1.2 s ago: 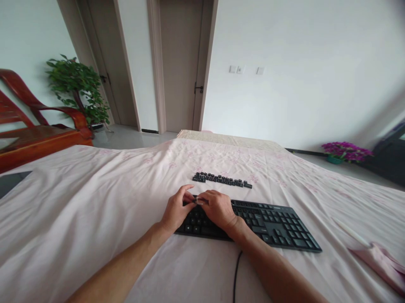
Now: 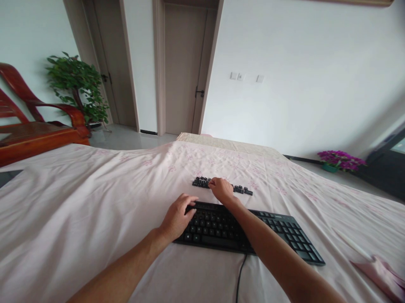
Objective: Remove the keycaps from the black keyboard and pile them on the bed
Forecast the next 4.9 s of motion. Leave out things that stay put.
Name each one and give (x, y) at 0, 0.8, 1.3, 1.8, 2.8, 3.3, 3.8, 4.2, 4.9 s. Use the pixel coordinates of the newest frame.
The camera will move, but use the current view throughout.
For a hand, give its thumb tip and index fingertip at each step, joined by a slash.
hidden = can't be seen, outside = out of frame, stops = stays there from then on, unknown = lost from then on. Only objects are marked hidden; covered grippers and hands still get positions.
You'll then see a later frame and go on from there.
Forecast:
wire keycap puller: (216, 189) (218, 200) (210, 211) (216, 208) (207, 207) (219, 188) (220, 184) (220, 181) (217, 208)
black keycap: hidden hidden hidden hidden (201, 205) (215, 190) stops
left hand: (192, 210)/(200, 200) (197, 213)/(203, 207) (203, 221)/(206, 216) (206, 218)/(206, 220) (205, 211)/(201, 196) (200, 213)/(203, 198) (199, 213)/(203, 199) (199, 213)/(203, 200) (201, 216)/(208, 207)
right hand: (212, 185)/(211, 187) (218, 188)/(212, 194) (208, 210)/(205, 213) (210, 207)/(207, 218) (207, 209)/(206, 210) (219, 188)/(217, 188) (216, 186)/(214, 186) (216, 179)/(217, 186) (217, 205)/(214, 213)

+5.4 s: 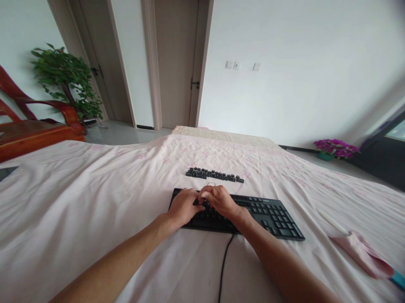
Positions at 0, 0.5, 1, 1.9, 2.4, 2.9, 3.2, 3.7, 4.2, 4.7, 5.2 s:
wire keycap puller: (209, 190) (218, 195) (215, 204) (216, 178) (216, 175) (216, 172) (219, 182) (212, 195) (216, 198) (225, 201) (210, 194)
black keycap: hidden hidden (200, 194) (211, 178) stops
left hand: (202, 208)/(201, 207) (207, 205)/(207, 206) (201, 199)/(200, 191) (196, 196)/(198, 187) (196, 197)/(199, 187) (197, 197)/(200, 188) (197, 199)/(202, 191) (202, 206)/(206, 203) (209, 203)/(208, 207) (210, 203)/(212, 198) (205, 198)/(204, 187)
right hand: (200, 193)/(199, 203) (213, 194)/(208, 206) (208, 199)/(200, 193) (216, 177)/(215, 178) (212, 176)/(211, 177) (211, 169)/(212, 176) (216, 173)/(210, 180) (208, 194)/(205, 203) (213, 195)/(209, 208) (219, 198)/(209, 202) (208, 195)/(209, 197)

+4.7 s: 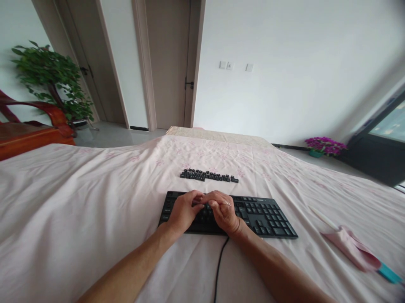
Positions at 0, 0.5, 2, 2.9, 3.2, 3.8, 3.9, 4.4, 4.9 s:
wire keycap puller: (218, 203) (204, 196) (215, 173) (213, 195) (216, 195) (219, 189) (220, 189) (217, 191) (218, 193)
black keycap: hidden (199, 196) (208, 181) stops
left hand: (203, 205)/(206, 200) (198, 200)/(197, 189) (195, 201)/(201, 194) (201, 208)/(205, 204) (204, 207)/(205, 207) stops
right hand: (212, 201)/(202, 204) (202, 197)/(203, 199) (211, 170)/(211, 178) (206, 194)/(205, 205) (206, 195)/(203, 207) (206, 195)/(207, 202) (206, 195)/(209, 199) (208, 199)/(209, 197) (210, 201)/(206, 195)

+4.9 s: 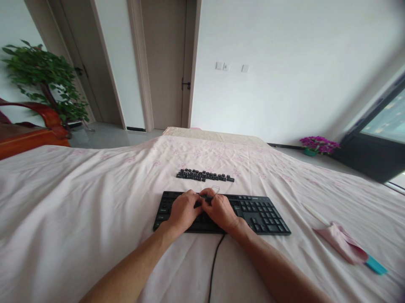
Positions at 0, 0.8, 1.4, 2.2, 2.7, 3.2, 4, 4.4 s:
wire keycap puller: (213, 192) (211, 198) (208, 196) (213, 177) (218, 171) (216, 194) (213, 199) (215, 197)
black keycap: hidden (201, 196) (201, 195) (209, 179) stops
left hand: (202, 206)/(202, 205) (201, 198)/(199, 200) (200, 197)/(199, 198) (196, 199)/(201, 199) (197, 200)/(201, 199) (198, 201)/(202, 200) (203, 206)/(207, 201) (213, 205)/(212, 206)
right hand: (206, 200)/(202, 195) (205, 194)/(203, 194) (204, 197)/(202, 197) (210, 179)/(210, 179) (216, 165)/(210, 177) (215, 186)/(215, 191) (211, 197)/(210, 201) (214, 196)/(210, 201)

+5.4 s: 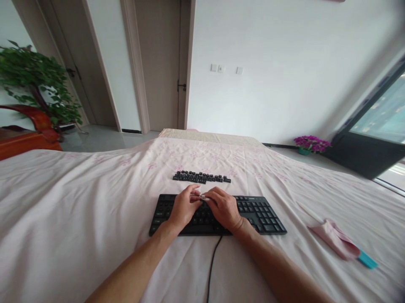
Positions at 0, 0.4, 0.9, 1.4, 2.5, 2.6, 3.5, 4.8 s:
wire keycap puller: (205, 199) (211, 194) (215, 180) hidden (222, 190) (222, 191) (222, 195) (212, 201)
black keycap: (201, 198) (206, 193) (210, 182) stops
left hand: (201, 201)/(200, 187) (199, 200)/(201, 187) (199, 204)/(207, 202) (200, 204)/(207, 203) (202, 205)/(207, 204) (202, 206)/(207, 204) (212, 208)/(212, 208) (205, 200)/(203, 187)
right hand: (207, 198)/(202, 196) (209, 192)/(208, 194) (213, 181)/(211, 182) (210, 180)/(209, 182) (214, 192)/(210, 202) (214, 194)/(209, 204) (215, 197)/(211, 208) (209, 199)/(207, 199)

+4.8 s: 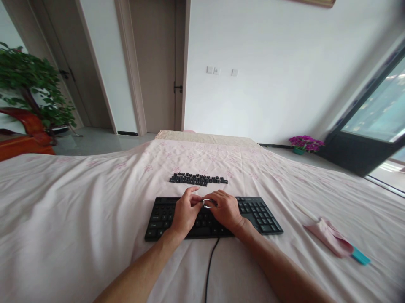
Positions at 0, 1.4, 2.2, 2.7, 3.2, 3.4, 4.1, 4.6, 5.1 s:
wire keycap puller: (208, 203) (221, 180) hidden hidden hidden hidden hidden hidden hidden
black keycap: (204, 199) (209, 185) stops
left hand: (201, 202)/(199, 189) (196, 202)/(201, 193) (159, 201)/(162, 193) (159, 205)/(164, 198) (159, 205)/(164, 198) (159, 204)/(164, 198) (159, 204)/(162, 193) (158, 200)/(160, 192) (155, 195)/(155, 187)
right hand: (206, 201)/(204, 201) (219, 179)/(220, 181) (275, 206)/(274, 209) (273, 205)/(276, 213) (273, 205)/(276, 215) (273, 205)/(276, 215) (273, 205)/(276, 211) (271, 206)/(274, 215) (272, 207)/(273, 212)

